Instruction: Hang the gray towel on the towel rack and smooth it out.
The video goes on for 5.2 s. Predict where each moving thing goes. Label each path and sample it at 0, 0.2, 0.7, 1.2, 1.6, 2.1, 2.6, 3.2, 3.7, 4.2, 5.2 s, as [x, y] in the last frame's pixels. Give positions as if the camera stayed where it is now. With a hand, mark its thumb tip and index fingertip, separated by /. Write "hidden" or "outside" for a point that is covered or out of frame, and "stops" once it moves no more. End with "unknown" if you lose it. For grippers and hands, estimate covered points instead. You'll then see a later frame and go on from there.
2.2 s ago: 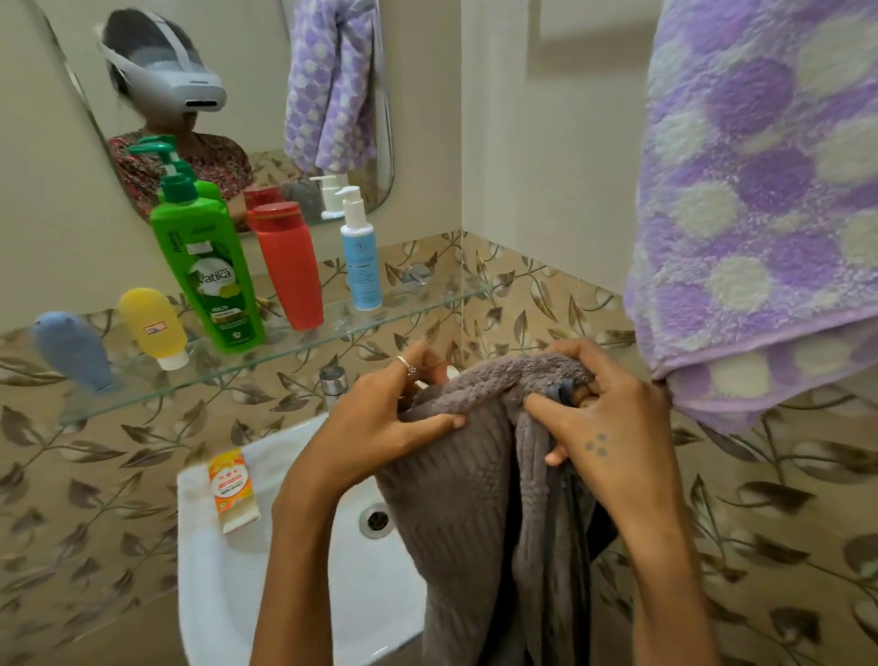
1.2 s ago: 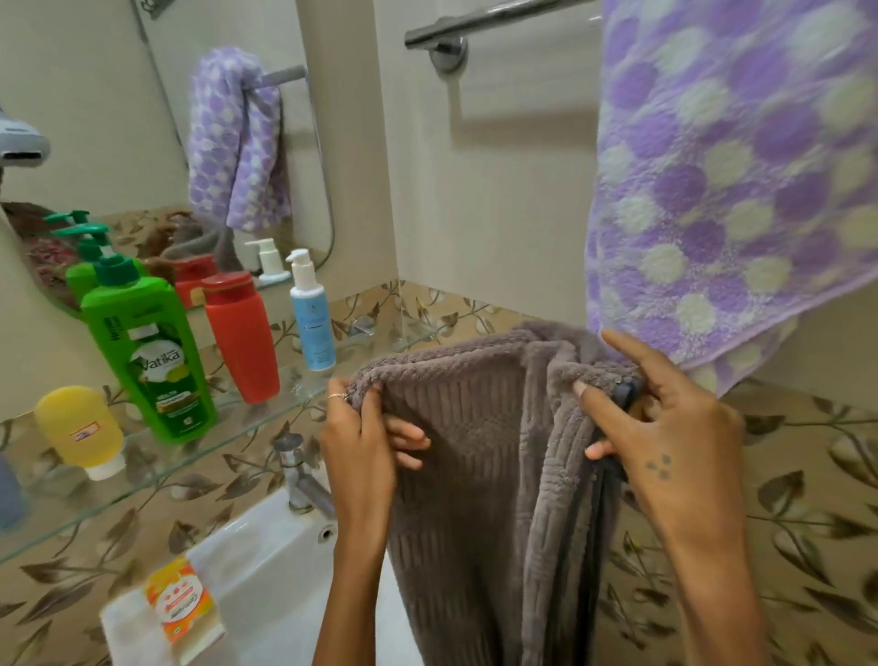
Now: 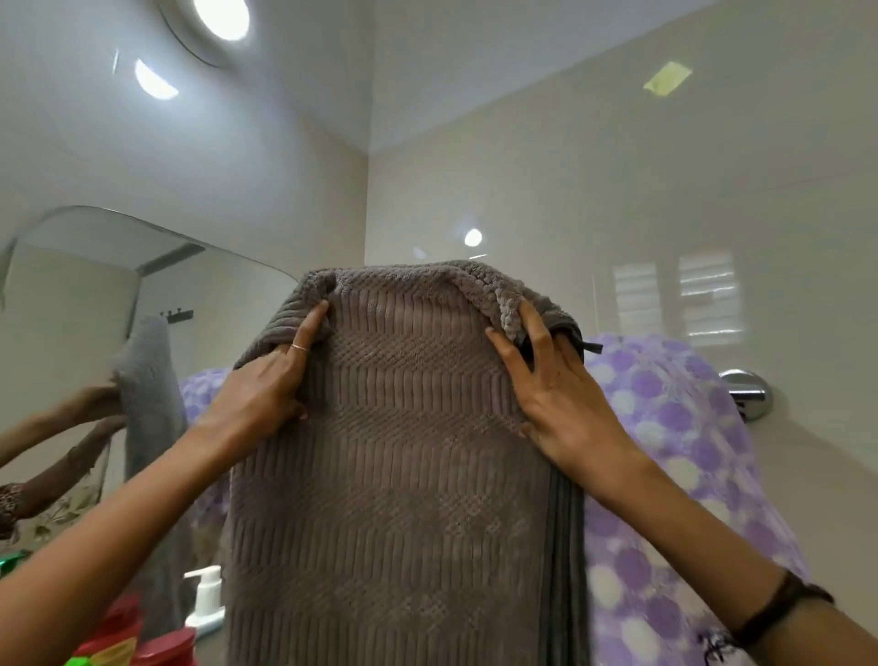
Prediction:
gray ribbed towel: [409, 467] [434, 427] [479, 444] [478, 488] [474, 512] [473, 512] [464, 520] [468, 545] [454, 548] [471, 536] [492, 543]
purple polka-dot towel: [679, 488] [679, 488] [679, 488] [679, 488] [679, 488] [679, 488] [679, 488] [679, 488] [708, 529] [730, 507] [743, 520]
left hand: [305, 404]/[317, 296] [339, 363]/[332, 265] [460, 372]/[448, 346] [467, 376]/[446, 383] [450, 371]/[440, 395] [451, 370]/[424, 375] [450, 375]/[449, 385] [535, 410]/[529, 375] [491, 413]/[530, 360] [566, 392]/[563, 360] [617, 367]/[614, 395]
right hand: [526, 405]/[492, 320] [528, 336]/[485, 275] [532, 348]/[491, 327] [466, 378]/[494, 382] [466, 383]/[485, 378] [466, 366]/[480, 360] [462, 366]/[465, 367] [540, 433]/[524, 379] [561, 469]/[568, 398] [587, 399]/[583, 359] [626, 415]/[624, 351]

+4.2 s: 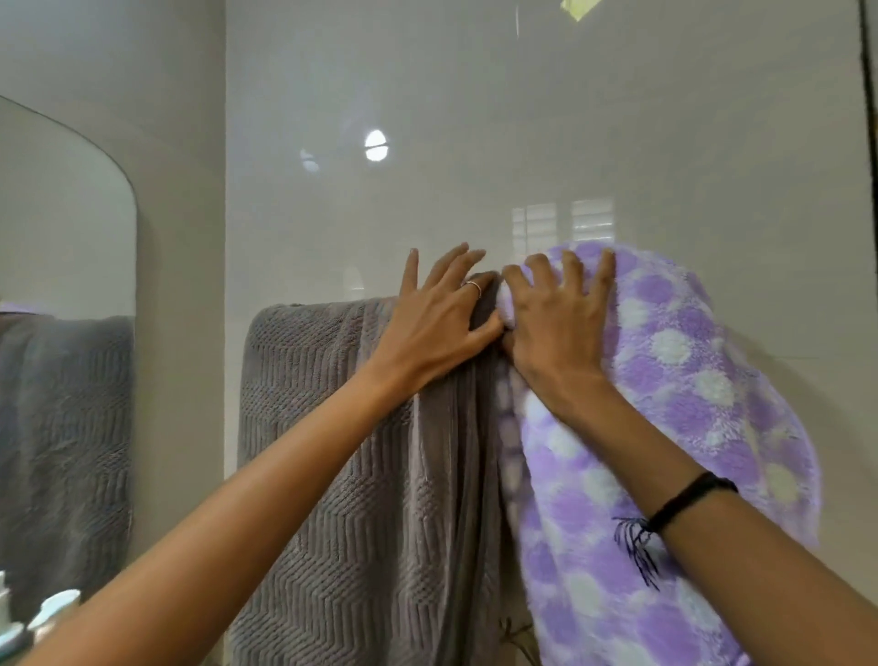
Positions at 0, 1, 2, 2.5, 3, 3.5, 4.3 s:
gray ribbed towel: [377, 488] [402, 491] [392, 510] [400, 504] [401, 485] [378, 445] [369, 431]
purple polka-dot towel: [665, 426] [720, 440] [691, 439] stops
left hand: [493, 310]/[489, 272] [548, 282]/[542, 314] [474, 353]/[461, 355] [512, 337]/[501, 347] [472, 309]/[478, 312] [512, 337]/[495, 303] [502, 316]/[492, 326]
right hand: [516, 319]/[512, 271] [560, 334]/[563, 258] [488, 357]/[504, 351] [507, 366]/[488, 363] [474, 301]/[483, 269] [522, 291]/[513, 275] [495, 357]/[527, 316]

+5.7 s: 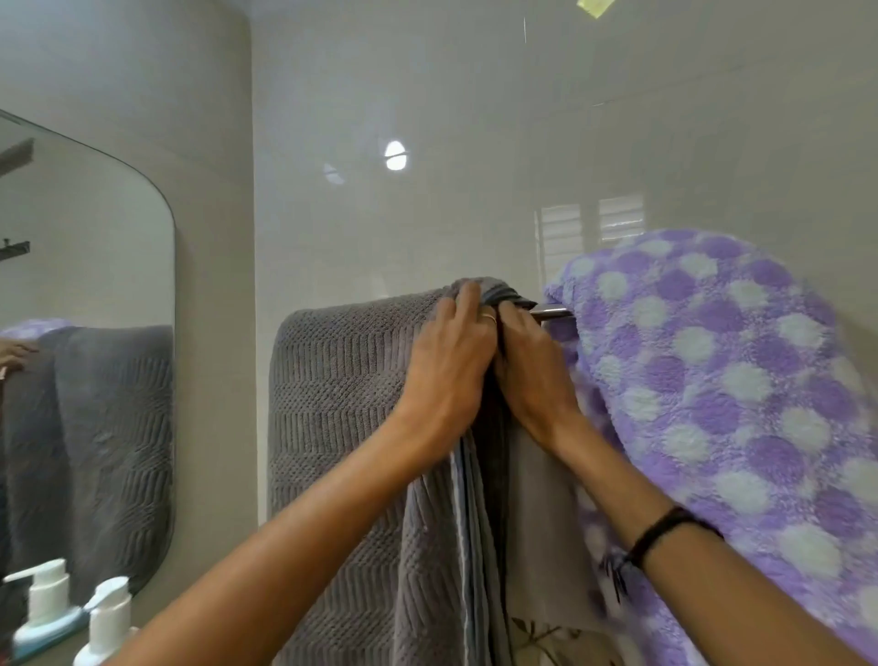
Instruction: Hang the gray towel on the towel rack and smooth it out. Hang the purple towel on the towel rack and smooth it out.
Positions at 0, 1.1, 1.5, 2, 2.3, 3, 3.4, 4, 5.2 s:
gray ribbed towel: [377, 419] [423, 483] [411, 476] [384, 468] [428, 421] [420, 446] [427, 442] [424, 478] [407, 469]
purple polka-dot towel: [727, 439] [727, 439] [727, 439] [727, 439] [727, 439] [727, 439] [727, 439] [727, 439] [734, 479]
left hand: [465, 334]/[482, 304] [463, 342]/[466, 317] [313, 372]/[279, 365] [336, 355]/[298, 339] [329, 258]/[306, 246] [355, 281]/[355, 292] [383, 289]/[363, 325] [389, 365]/[370, 309] [641, 278]/[588, 292]
right hand: [498, 334]/[492, 319] [508, 323]/[529, 362] [509, 329]/[513, 324] [456, 351]/[441, 308] [546, 262]/[524, 240] [493, 279]/[485, 285] [455, 279]/[489, 312] [439, 366]/[459, 287] [650, 317]/[730, 243]

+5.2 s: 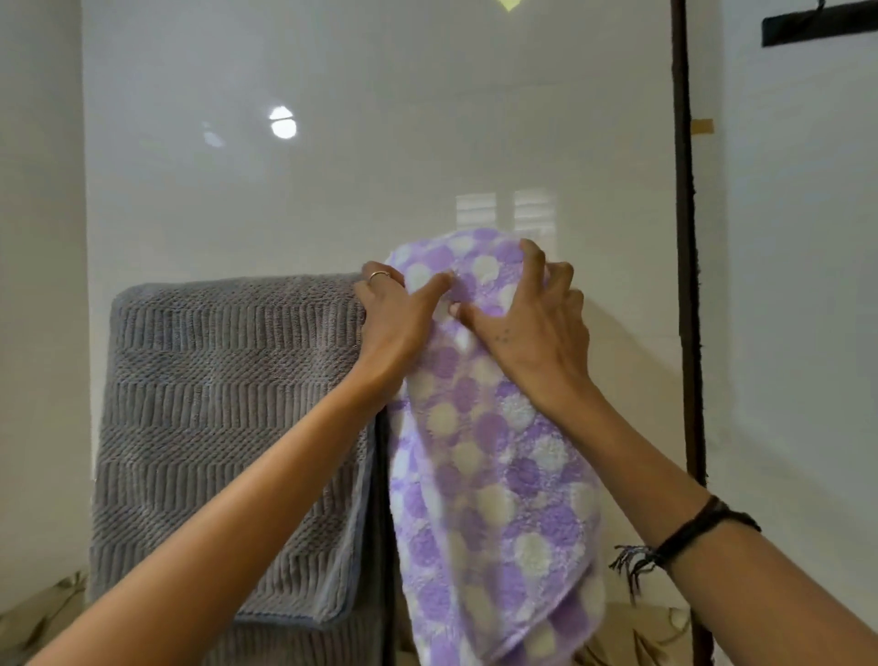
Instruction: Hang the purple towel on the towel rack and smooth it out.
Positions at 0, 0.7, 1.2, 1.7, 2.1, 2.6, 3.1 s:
purple polka-dot towel: [491, 446] [456, 457] [513, 451] [489, 466] [454, 455] [476, 457] [451, 446]
left hand: [447, 267]/[405, 278] [449, 274]/[391, 280] [440, 332]/[409, 328] [411, 310]/[387, 313] [368, 261]/[364, 264] [357, 247]/[356, 298] [350, 255]/[356, 288]
right hand: [453, 303]/[525, 240] [486, 406]/[513, 348] [518, 262]/[560, 264] [470, 277]/[485, 284] [473, 342]/[484, 330] [437, 262]/[495, 259] [455, 371]/[473, 341]

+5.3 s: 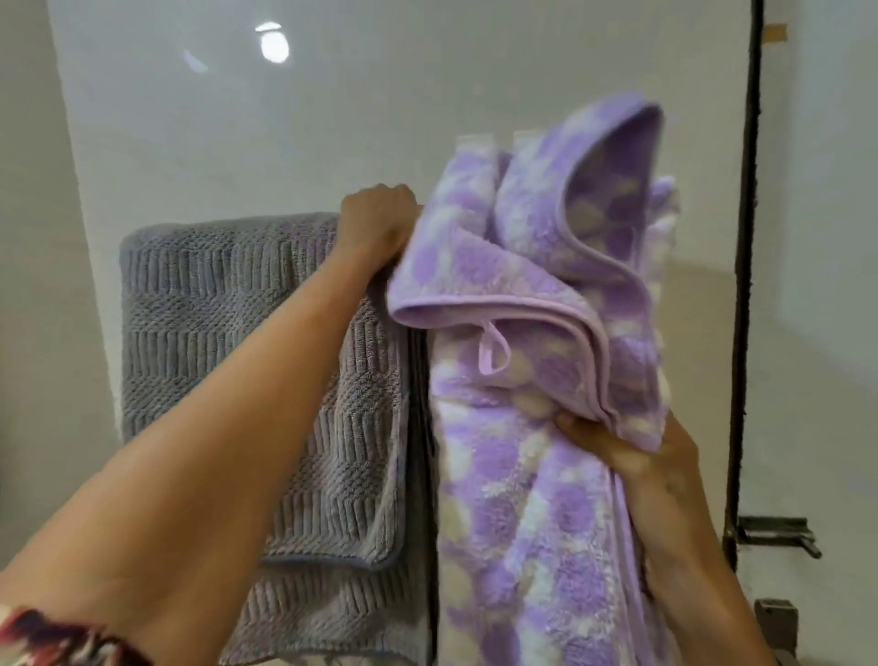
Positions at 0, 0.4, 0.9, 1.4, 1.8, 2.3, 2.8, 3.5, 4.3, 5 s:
purple polka-dot towel: [538, 378] [555, 418] [532, 458] [556, 532] [581, 557] [543, 605] [564, 637] outside outside outside
left hand: [411, 205]/[391, 210] [440, 174]/[446, 209] [502, 412]/[457, 370] [491, 523]/[441, 473] [552, 567]/[496, 488] [537, 614]/[475, 506] [579, 647]/[568, 538] [591, 646]/[562, 530] outside/[585, 590] outside
right hand: [558, 418]/[586, 353] [569, 471]/[597, 401] [522, 535]/[558, 465] [534, 642]/[536, 560] [578, 590]/[584, 555] [576, 572]/[561, 542] [578, 555]/[561, 561] [603, 568]/[609, 615] [595, 633]/[579, 649] [621, 654]/[609, 637]

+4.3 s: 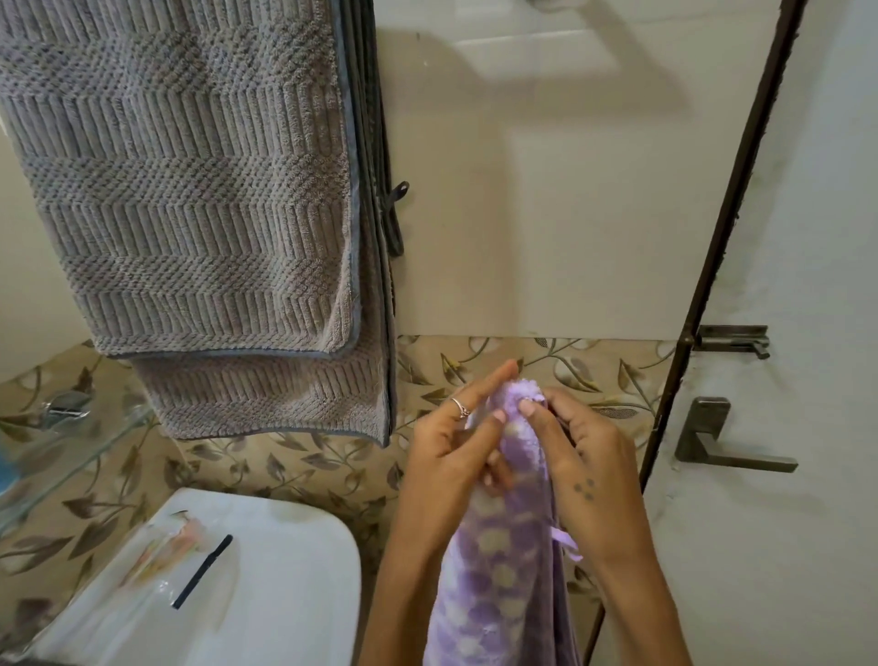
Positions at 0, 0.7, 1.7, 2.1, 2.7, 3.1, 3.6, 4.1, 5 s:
purple polka-dot towel: [501, 542] [519, 552] [491, 558] [492, 540] [483, 557] [514, 531] [542, 517] [523, 485] [428, 187]
left hand: [506, 423]/[518, 364] [560, 461]/[523, 476] [534, 502]/[481, 498] [447, 479]/[412, 504] [515, 432]/[514, 436] [479, 486]/[449, 467] [422, 430]/[416, 412] [476, 416]/[472, 365] [265, 128]/[224, 39]
right hand: [522, 397]/[501, 406] [538, 407]/[526, 391] [546, 419]/[542, 414] [600, 391]/[599, 392] [499, 471]/[499, 413] [565, 416]/[555, 403] [602, 411]/[600, 405] [613, 384]/[636, 375] [587, 91]/outside

